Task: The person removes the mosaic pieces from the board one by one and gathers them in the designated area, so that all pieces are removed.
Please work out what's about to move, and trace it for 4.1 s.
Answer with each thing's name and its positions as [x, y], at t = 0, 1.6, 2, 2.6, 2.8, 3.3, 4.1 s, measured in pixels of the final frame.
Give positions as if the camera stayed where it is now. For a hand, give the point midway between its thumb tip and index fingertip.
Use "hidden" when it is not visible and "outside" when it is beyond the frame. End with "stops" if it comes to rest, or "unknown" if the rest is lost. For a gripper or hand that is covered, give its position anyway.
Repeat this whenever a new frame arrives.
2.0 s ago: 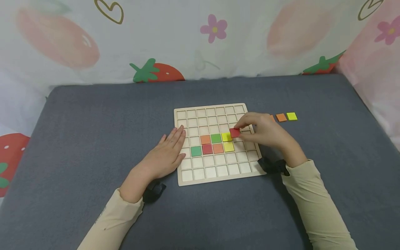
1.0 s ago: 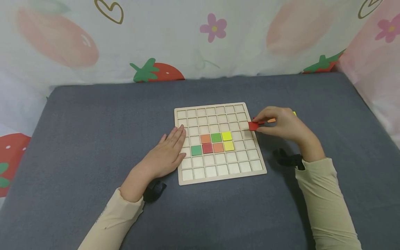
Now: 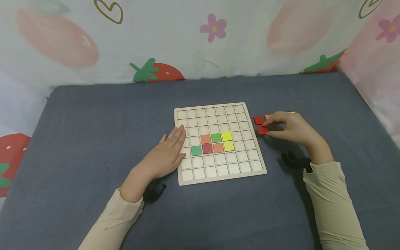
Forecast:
right hand: [258, 131] [259, 132] [259, 132] [259, 129] [258, 129] [255, 128] [243, 130]

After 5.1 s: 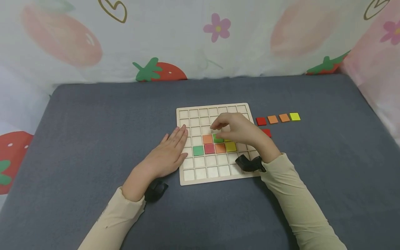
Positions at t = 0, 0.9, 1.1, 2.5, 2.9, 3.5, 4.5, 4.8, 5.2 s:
orange square mosaic tile: [208, 139] [208, 139] [208, 140] [208, 138] [209, 138] [208, 138] [218, 134] [226, 133] [238, 134]
right hand: [210, 133] [205, 138] [205, 139] [205, 138] [205, 138] [205, 137] [216, 134] [223, 134] [234, 135]

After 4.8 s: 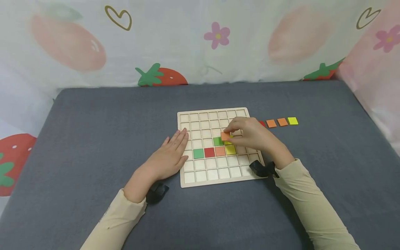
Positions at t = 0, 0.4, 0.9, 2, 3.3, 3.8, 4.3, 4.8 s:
orange square mosaic tile: [226, 136] [237, 137] [246, 137] [262, 133] [274, 133] stops
right hand: [222, 137] [233, 138] [241, 138] [257, 135] [268, 135] stops

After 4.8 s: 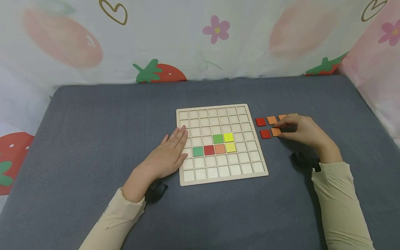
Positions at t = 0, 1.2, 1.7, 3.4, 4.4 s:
right hand: [269, 131] [244, 128] [223, 131] [216, 135] [219, 129]

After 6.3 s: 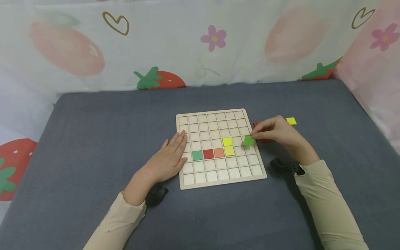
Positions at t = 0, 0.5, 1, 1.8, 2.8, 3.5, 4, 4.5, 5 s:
lime green square mosaic tile: [249, 140] [259, 140] [268, 140] [283, 136] [282, 132] stops
right hand: [246, 135] [255, 135] [265, 135] [278, 132] [278, 129] [278, 128] [278, 128] [278, 128] [275, 127]

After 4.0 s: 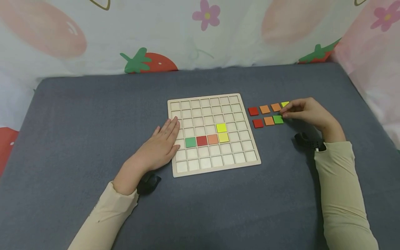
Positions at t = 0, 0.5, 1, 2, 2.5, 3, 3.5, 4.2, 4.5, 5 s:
right hand: [273, 115] [273, 115] [270, 114] [247, 115] [235, 121] [224, 122] [221, 124] [220, 125] stops

